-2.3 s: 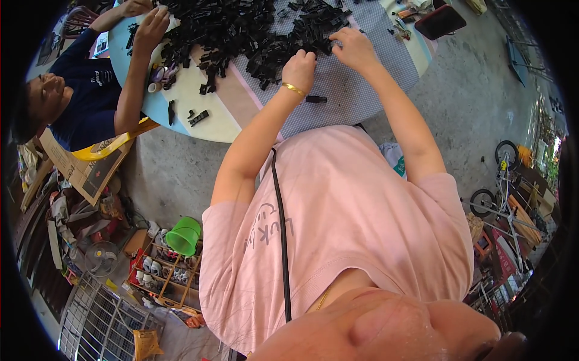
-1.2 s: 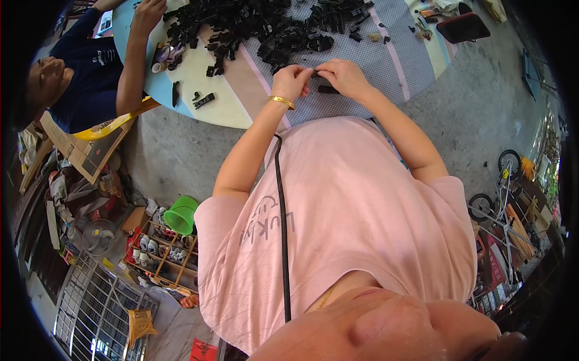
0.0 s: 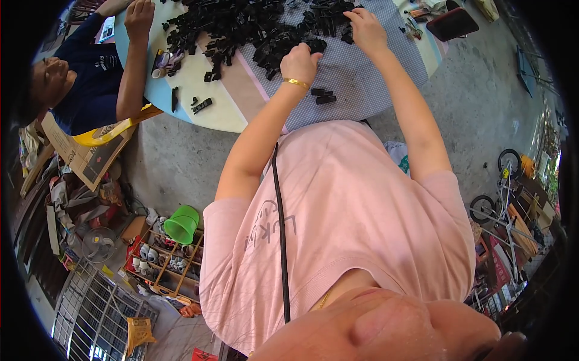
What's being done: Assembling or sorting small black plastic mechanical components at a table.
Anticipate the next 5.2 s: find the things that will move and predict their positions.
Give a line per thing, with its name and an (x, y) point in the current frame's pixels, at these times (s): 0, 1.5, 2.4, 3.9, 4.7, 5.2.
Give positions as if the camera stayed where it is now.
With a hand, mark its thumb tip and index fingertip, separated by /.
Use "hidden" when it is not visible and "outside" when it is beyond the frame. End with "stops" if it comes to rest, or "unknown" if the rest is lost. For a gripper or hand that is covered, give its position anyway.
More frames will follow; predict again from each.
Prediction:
short black plastic clip: (313, 51) (301, 75) (319, 80) hidden hidden hidden
long black plastic part: (348, 18) (329, 58) (329, 81) (318, 92) stops
short black plastic clip: hidden hidden hidden (304, 77) (314, 73) (309, 77)
long black plastic part: hidden hidden hidden (333, 65) (329, 68) (313, 75)
left hand: (318, 56)/(306, 54) (304, 78)/(302, 68) (316, 86)/(315, 76) (302, 82)/(298, 67) (308, 79)/(316, 68) (305, 79)/(303, 83)
right hand: (350, 22)/(346, 13) (332, 62)/(329, 55) (329, 88)/(325, 73) (338, 74)/(335, 63) (335, 74)/(332, 67) (318, 75)/(314, 72)

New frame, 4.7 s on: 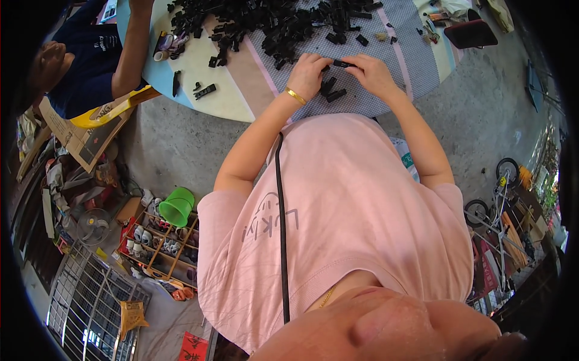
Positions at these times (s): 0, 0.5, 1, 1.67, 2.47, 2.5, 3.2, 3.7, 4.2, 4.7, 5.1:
short black plastic clip: (326, 66) (319, 69) (319, 68) (317, 64) (320, 87) (320, 87) (320, 87) (320, 87) hidden hidden hidden
long black plastic part: (342, 63) (324, 68) (325, 66) (323, 64) (328, 86) (328, 86) (328, 86) (328, 86) (328, 86) hidden hidden
short black plastic clip: hidden hidden hidden hidden (334, 41) (335, 44) (321, 70) (321, 71) (321, 67) (321, 67) (325, 82)
long black plastic part: hidden hidden hidden hidden (358, 19) (354, 22) (326, 70) (327, 72) (326, 69) (326, 68) (331, 82)
left hand: (319, 71)/(327, 61) (315, 71)/(313, 74) (320, 71)/(317, 74) (318, 67)/(314, 73) (330, 46)/(331, 38) (331, 48)/(331, 41) (320, 74)/(316, 71) (321, 71)/(316, 71) (321, 66)/(315, 67) (319, 67)/(317, 63) (321, 80)/(321, 74)
right hand: (347, 69)/(344, 62) (329, 69)/(325, 64) (323, 66)/(329, 63) (321, 62)/(331, 62) (354, 27)/(357, 22) (353, 32)/(354, 26) (327, 73)/(328, 70) (325, 68)/(332, 71) (324, 64)/(330, 68) (328, 70)/(341, 69) (358, 20)/(359, 17)

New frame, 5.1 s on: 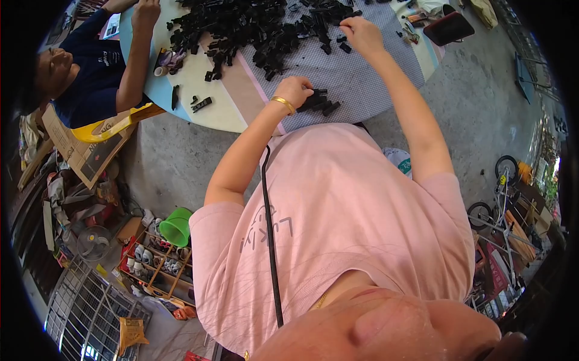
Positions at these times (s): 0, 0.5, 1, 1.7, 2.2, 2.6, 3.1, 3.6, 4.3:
short black plastic clip: hidden (322, 49) (306, 78) (303, 81) (302, 82) (309, 89) (309, 89) hidden hidden
long black plastic part: (344, 24) (346, 23) (319, 73) (310, 78) (306, 81) (317, 88) stops
short black plastic clip: hidden hidden hidden hidden hidden hidden (282, 85) (290, 81) (300, 74)
long black plastic part: hidden hidden hidden hidden hidden hidden (343, 8) (297, 78) (306, 70)
left hand: (309, 90)/(309, 85) (327, 54)/(313, 48) (307, 83)/(301, 77) (302, 85)/(298, 87) (303, 84)/(299, 88) (280, 83)/(272, 80) (280, 91)/(275, 89) (293, 85)/(289, 81) (300, 84)/(299, 83)
right hand: (339, 29)/(340, 27) (343, 27)/(345, 18) (321, 73)/(317, 69) (309, 82)/(308, 76) (307, 79)/(313, 79) (320, 77)/(327, 78) (345, 14)/(343, 7) (299, 75)/(298, 73) (309, 69)/(305, 67)

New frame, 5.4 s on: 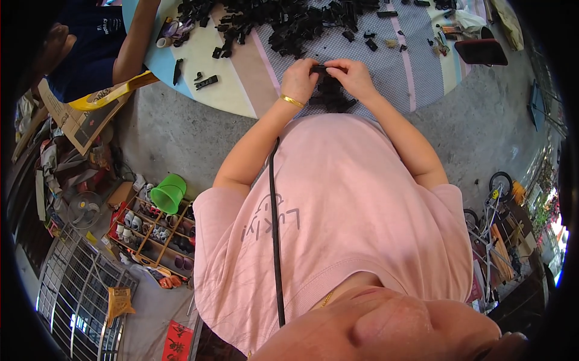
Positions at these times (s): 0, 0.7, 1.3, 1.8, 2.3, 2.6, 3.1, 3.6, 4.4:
short black plastic clip: hidden hidden hidden (349, 31) (329, 65) (325, 65) (326, 65) (326, 65) hidden
long black plastic part: (387, 14) (387, 14) (388, 15) (385, 23) (346, 67) (334, 66) (333, 66) (331, 66) hidden
left hand: (316, 74)/(315, 63) (317, 68)/(312, 73) (317, 79)/(309, 83) (354, 39)/(338, 34) (325, 59)/(324, 56) (323, 62)/(315, 64) (324, 65)/(318, 67) (324, 64)/(318, 67) (367, 49)/(369, 41)
right hand: (328, 69)/(326, 65) (324, 68)/(329, 67) (383, 17)/(383, 11) (382, 28)/(384, 20) (346, 71)/(343, 62) (334, 71)/(332, 64) (332, 70)/(334, 68) (332, 65)/(340, 64) (389, 14)/(396, 9)

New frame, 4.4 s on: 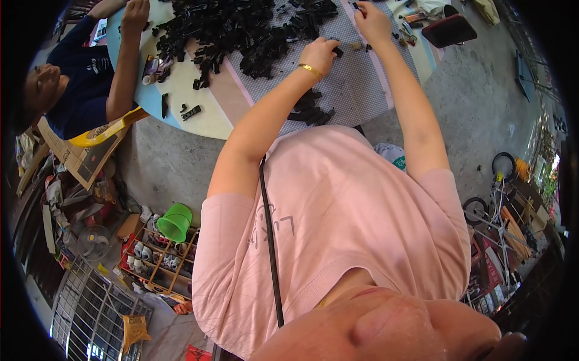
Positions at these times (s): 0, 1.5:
short black plastic clip: (337, 51) (311, 77)
long black plastic part: (357, 7) (320, 77)
left hand: (334, 55)/(335, 48) (309, 78)/(304, 82)
right hand: (351, 16)/(357, 10) (310, 43)/(318, 34)

